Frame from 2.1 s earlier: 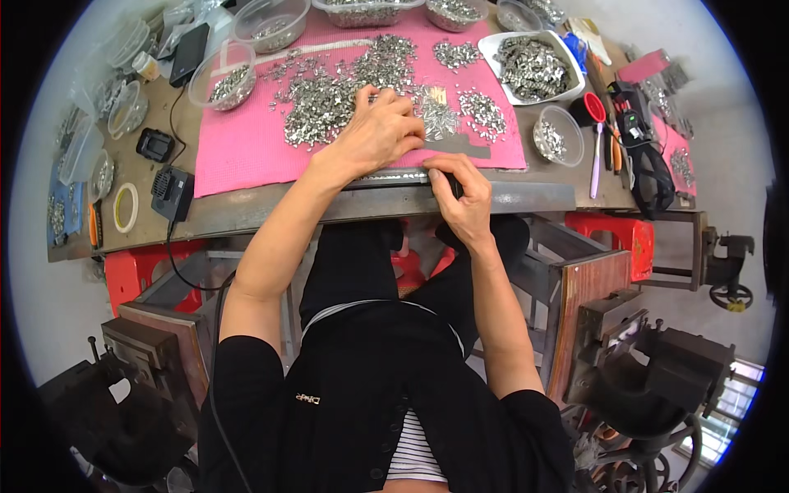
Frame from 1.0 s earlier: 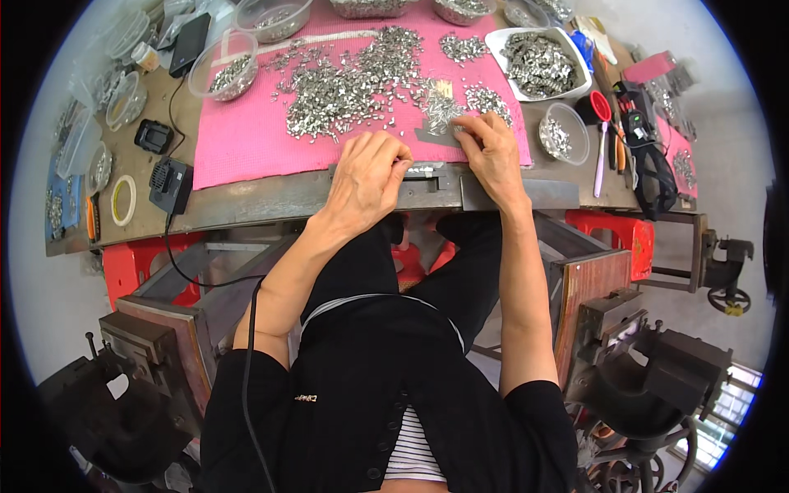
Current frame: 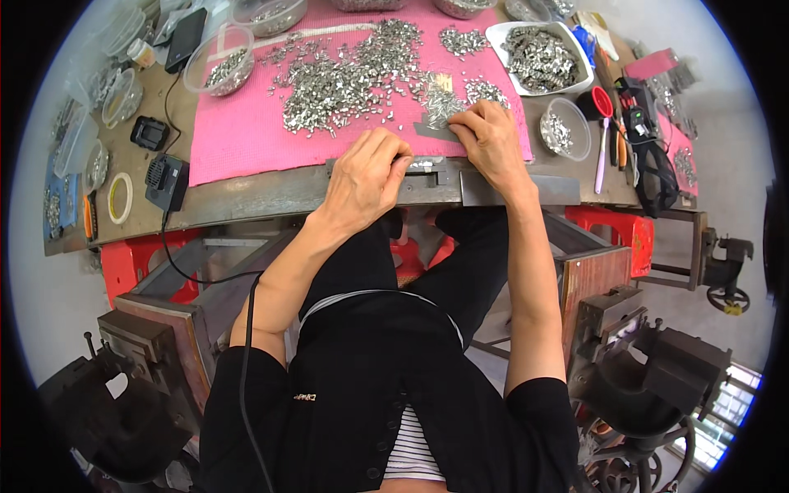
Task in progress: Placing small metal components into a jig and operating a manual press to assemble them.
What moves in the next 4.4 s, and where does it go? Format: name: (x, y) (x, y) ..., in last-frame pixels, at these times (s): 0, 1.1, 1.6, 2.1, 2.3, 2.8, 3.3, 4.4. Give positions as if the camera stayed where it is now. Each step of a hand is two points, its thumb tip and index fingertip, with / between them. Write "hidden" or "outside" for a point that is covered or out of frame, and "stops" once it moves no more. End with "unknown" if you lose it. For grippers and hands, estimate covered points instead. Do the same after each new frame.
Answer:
long dark steel jig: (394, 168) (397, 170) (403, 167) (404, 169) (401, 168) (400, 170) (401, 168) (341, 172)
left hand: (401, 159)/(401, 153) (404, 170)/(404, 158) (435, 126)/(434, 117) (425, 116)/(426, 110) (407, 124)/(409, 111) (411, 160)/(411, 154) (409, 164)/(412, 157) (336, 138)/(336, 127)
right hand: (454, 127)/(455, 120) (424, 163)/(431, 158) (448, 159)/(449, 150) (447, 157)/(448, 151) (433, 164)/(442, 150) (443, 160)/(446, 148) (446, 156)/(445, 147) (352, 123)/(354, 122)

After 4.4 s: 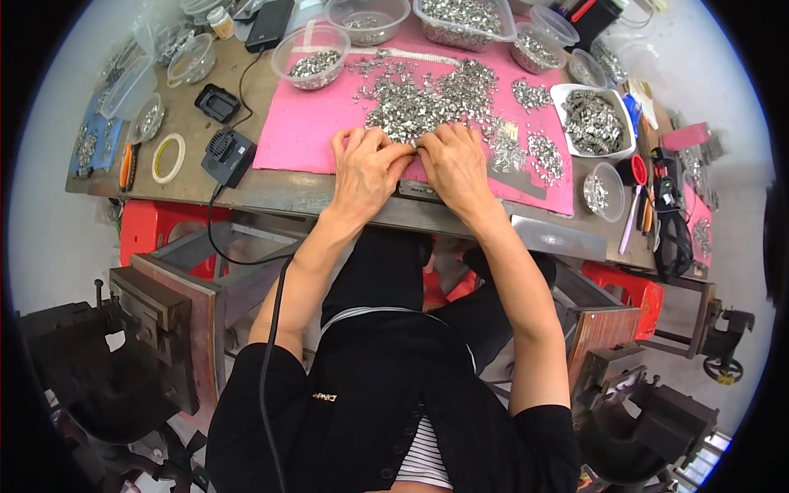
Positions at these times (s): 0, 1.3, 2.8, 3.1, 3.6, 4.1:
long dark steel jig: (423, 192) (423, 192) (444, 199) (436, 194) (427, 193) (427, 193)
left hand: (407, 159)/(409, 149) (398, 159)/(398, 152) (433, 193)/(433, 184) (420, 187)/(426, 177) (364, 124)/(367, 103) (370, 94)/(380, 72)
right hand: (424, 148)/(426, 148) (441, 148)/(442, 143) unknown

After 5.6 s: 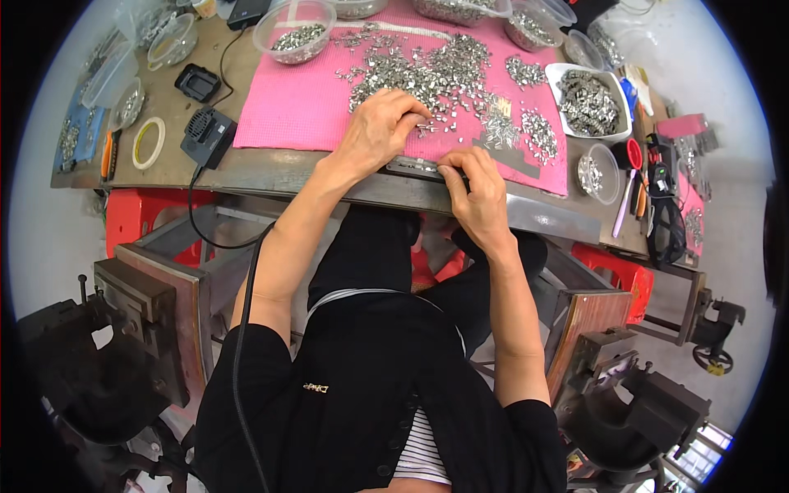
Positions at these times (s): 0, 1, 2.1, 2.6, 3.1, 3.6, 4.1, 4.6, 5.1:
long dark steel jig: (423, 169) (426, 169) (446, 178) (446, 177) (428, 170) (428, 170) (428, 169) (439, 175) (450, 176)
silver metal link band: hidden hidden hidden hidden (434, 168) (434, 168) (434, 168) (443, 172) (462, 174)
left hand: (418, 117)/(422, 112) (378, 134)/(380, 126) (438, 169)/(437, 164) (434, 177)/(436, 166) (408, 125)/(404, 117) (383, 137)/(381, 130) (395, 137)/(393, 132) (437, 159)/(439, 153) (448, 174)/(449, 167)
right hand: (443, 169)/(448, 165) (434, 130)/(439, 127) (459, 175)/(460, 167) (432, 130)/(429, 121) (439, 134)/(440, 129) (435, 129)/(437, 124) (468, 168)/(471, 165) (459, 176)/(461, 167) (497, 167)/(492, 158)

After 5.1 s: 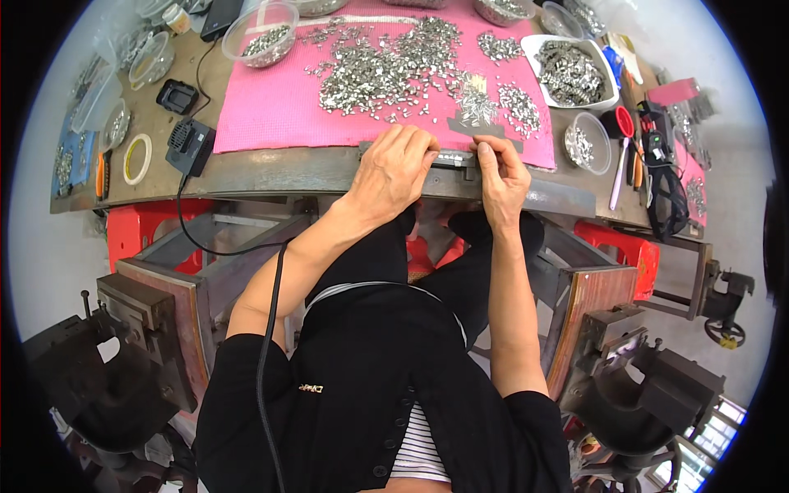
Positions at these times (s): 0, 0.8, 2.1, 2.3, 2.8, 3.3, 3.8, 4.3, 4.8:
long dark steel jig: (434, 159) (400, 155) (610, 337) (612, 344) (610, 346) (614, 343) (615, 339) (624, 336) (605, 331)
large black press handwheel: hidden (624, 473) (624, 473) (621, 478) (613, 478) (619, 475) (615, 474) (605, 480) (627, 473)
silver metal link band: (445, 157) (407, 156) (609, 337) (612, 344) hidden hidden hidden hidden (605, 325)
left hand: (429, 156)/(429, 150) (345, 160)/(340, 135) (620, 332)/(628, 322) (585, 366)/(620, 332) (583, 363)/(622, 338) (590, 362)/(626, 338) (589, 363)/(623, 336) (618, 339)/(638, 337) (592, 314)/(606, 304)
right hand: (480, 145)/(475, 138) (448, 189)/(457, 149) (582, 469)/(586, 485) outside outside outside outside unknown

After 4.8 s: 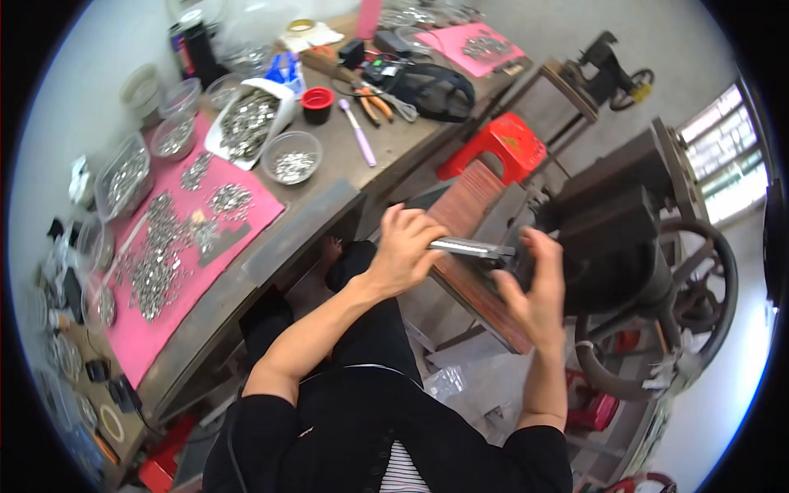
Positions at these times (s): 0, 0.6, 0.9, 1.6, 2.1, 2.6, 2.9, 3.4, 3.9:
long dark steel jig: (469, 250) (229, 290) (224, 285) (209, 299) stops
silver metal link band: (464, 246) (224, 292) (221, 289) (216, 284) (214, 286) (272, 175) (247, 143) hidden hidden
left hand: (440, 254)/(441, 234) (221, 310)/(209, 299) (217, 300)/(207, 286) (188, 347)/(196, 333) (216, 308)/(187, 293) (194, 274)/(191, 269) (198, 274)/(195, 270) (199, 305)/(194, 303) (198, 310)/(193, 308)
right hand: (501, 274)/(524, 232) (256, 271)/(241, 259) (244, 281)/(227, 255) (241, 278)/(229, 253) (230, 267)/(221, 265) (255, 174)/(248, 166) (253, 215)/(247, 211) (253, 212)/(254, 208) (259, 218)/(254, 214)

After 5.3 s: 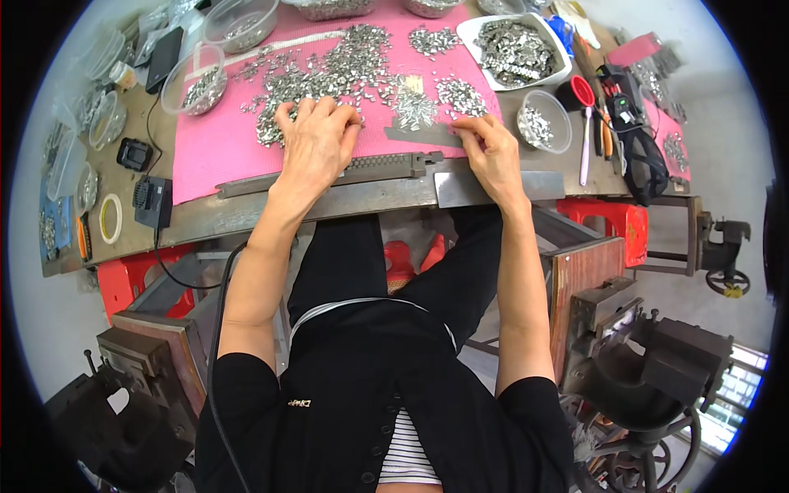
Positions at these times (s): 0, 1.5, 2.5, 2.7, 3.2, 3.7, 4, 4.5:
left hand: (354, 127)/(355, 122) (391, 164)/(388, 155) (460, 123)/(458, 117) (453, 122)/(452, 117) (385, 160)/(383, 154) (359, 152)/(364, 143) (323, 148)/(327, 137) (315, 145)/(313, 139)
right hand: (462, 132)/(457, 125) (440, 153)/(444, 145) (477, 134)/(480, 127) (473, 132)/(480, 129) (480, 134)/(488, 133) (480, 133)/(485, 131) (404, 162)/(408, 156) (440, 152)/(439, 140)

